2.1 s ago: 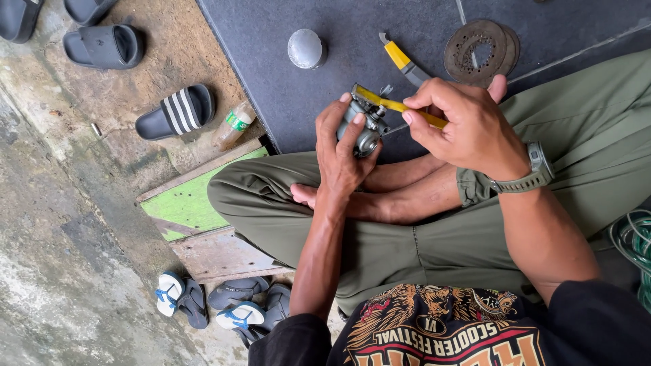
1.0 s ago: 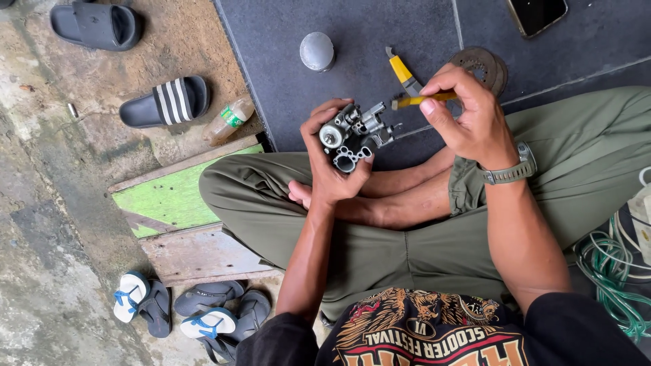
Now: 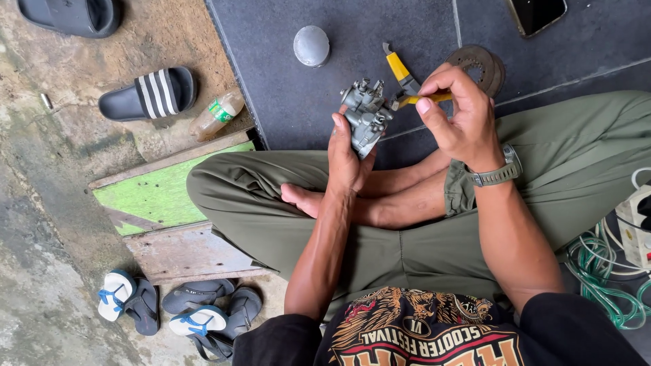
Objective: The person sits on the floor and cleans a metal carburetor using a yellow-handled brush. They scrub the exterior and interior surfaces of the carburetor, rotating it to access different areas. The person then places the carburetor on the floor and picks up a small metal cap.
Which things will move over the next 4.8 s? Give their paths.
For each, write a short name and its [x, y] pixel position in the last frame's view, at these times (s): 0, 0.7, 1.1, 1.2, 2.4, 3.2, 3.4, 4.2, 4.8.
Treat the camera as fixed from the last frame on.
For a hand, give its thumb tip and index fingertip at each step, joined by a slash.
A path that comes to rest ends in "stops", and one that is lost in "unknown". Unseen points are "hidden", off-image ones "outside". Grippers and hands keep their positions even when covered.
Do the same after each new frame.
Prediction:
yellow-handled brush: [435, 99] [429, 94] [428, 95] [427, 98] [430, 105] [432, 117] [433, 117] [427, 118] [420, 113]
left hand: [335, 114]/[364, 95] [337, 109]/[387, 106] [331, 107]/[371, 101] [330, 107]/[370, 102] [324, 110]/[367, 98] [325, 108]/[365, 93] [329, 109]/[368, 94] [324, 109]/[365, 92] [328, 104]/[378, 98]
right hand: [421, 98]/[426, 94] [419, 93]/[421, 89] [420, 95]/[421, 91] [418, 98]/[422, 95] [411, 113]/[416, 113] [412, 119]/[417, 122] [410, 118]/[418, 119] [406, 113]/[412, 118] [398, 111]/[401, 111]

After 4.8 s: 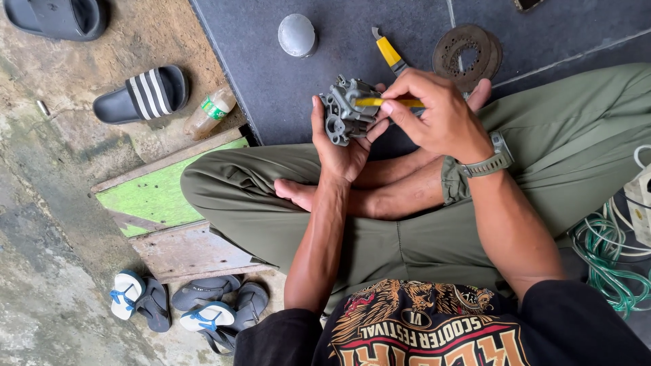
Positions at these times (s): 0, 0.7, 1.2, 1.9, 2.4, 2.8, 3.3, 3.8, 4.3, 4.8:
yellow-handled brush: [409, 103] [404, 107] [399, 108] [410, 106] [436, 89] [410, 103] [407, 103] [416, 100] stops
left hand: [317, 98]/[367, 89] [309, 100]/[359, 83] [308, 101]/[353, 82] [308, 101]/[356, 85] [313, 101]/[365, 86] [312, 100]/[359, 86] [317, 101]/[354, 83] [317, 102]/[353, 85] [320, 103]/[353, 88] [323, 103]/[360, 89]
right hand: [385, 102]/[389, 102] [384, 112]/[394, 113] [377, 116]/[382, 113] [389, 110]/[397, 111] [418, 85]/[425, 88] [389, 106]/[392, 99] [383, 107]/[390, 104] [378, 102]/[402, 100] [376, 108]/[406, 104] [374, 109]/[409, 107]

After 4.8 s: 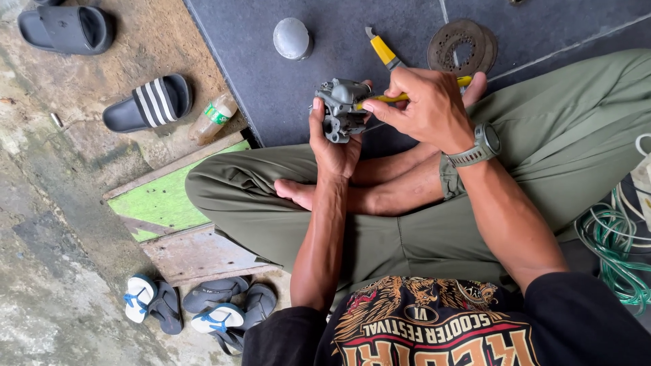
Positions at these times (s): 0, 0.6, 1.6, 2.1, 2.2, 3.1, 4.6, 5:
yellow-handled brush: [413, 94] [415, 92] [405, 98] [399, 95] [401, 96] [399, 95] [397, 99] [396, 101]
right hand: [368, 104]/[403, 100] [369, 103]/[404, 98] [378, 101]/[384, 100] [372, 97]/[382, 104] [375, 98]/[384, 103] [371, 99]/[383, 101] [370, 99]/[387, 104] [369, 103]/[380, 104]

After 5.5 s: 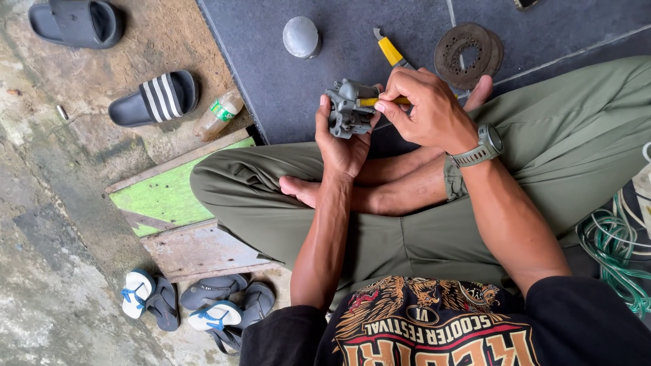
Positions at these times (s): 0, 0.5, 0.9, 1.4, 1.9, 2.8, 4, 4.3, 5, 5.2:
yellow-handled brush: [408, 100] [407, 99] [410, 99] [431, 80] [413, 97] [416, 95] [420, 91] [418, 88] [411, 88] [406, 94]
right hand: [382, 101]/[395, 104] [381, 100]/[395, 102] [384, 100]/[399, 103] [412, 68]/[421, 64] [388, 93]/[398, 89] [391, 91]/[401, 87] [389, 95]/[398, 96] [390, 96]/[400, 97] [389, 99]/[399, 98] [384, 103]/[392, 103]

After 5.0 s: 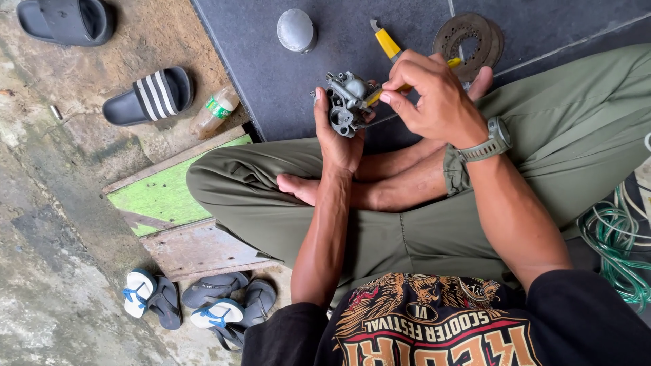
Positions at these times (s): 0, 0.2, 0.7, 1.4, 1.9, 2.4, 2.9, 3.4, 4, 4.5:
yellow-handled brush: [410, 82] [404, 88] [408, 88] [406, 89] [398, 93] [405, 90] [400, 92] [399, 93] [400, 96] [404, 92]
left hand: [319, 88]/[359, 80] [316, 90]/[353, 81] [312, 91]/[352, 82] [311, 90]/[351, 80] [312, 91]/[354, 83] [311, 90]/[351, 82] [311, 90]/[352, 81] [309, 91]/[344, 82] [311, 93]/[341, 78] [308, 94]/[338, 78]
right hand: [387, 94]/[397, 93] [382, 98]/[390, 98] [385, 98]/[393, 97] [386, 97]/[392, 98] [373, 102]/[382, 104] [386, 97]/[392, 98] [381, 101]/[386, 103] [377, 102]/[386, 103] [377, 105]/[386, 105] [384, 100]/[389, 98]

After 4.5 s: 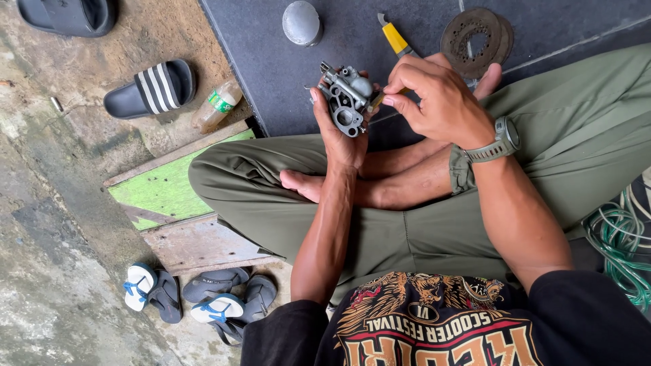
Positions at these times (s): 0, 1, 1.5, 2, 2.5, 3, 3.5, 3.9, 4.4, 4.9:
grey metal carburetor: [346, 98] [345, 98] [345, 98] [347, 98] [348, 94] [348, 96] [348, 102] [352, 101] [353, 101] [360, 103]
yellow-handled brush: [410, 87] [410, 88] [403, 95] [406, 93] [415, 85] [417, 87] [423, 94] [420, 99] [422, 97] [438, 84]
left hand: [312, 89]/[343, 73] [307, 90]/[342, 71] [308, 90]/[342, 70] [310, 90]/[343, 69] [314, 91]/[339, 63] [320, 97]/[332, 64] [327, 109]/[330, 67] [342, 112]/[334, 69] [344, 114]/[334, 69] [348, 114]/[343, 68]
right hand: [389, 95]/[394, 94] [388, 97]/[394, 97] [377, 104]/[389, 103] [383, 101]/[391, 101] [393, 92]/[400, 90] [395, 95]/[401, 94] [393, 100]/[404, 100] [387, 104]/[399, 104] [389, 101]/[400, 100] [405, 88]/[412, 88]

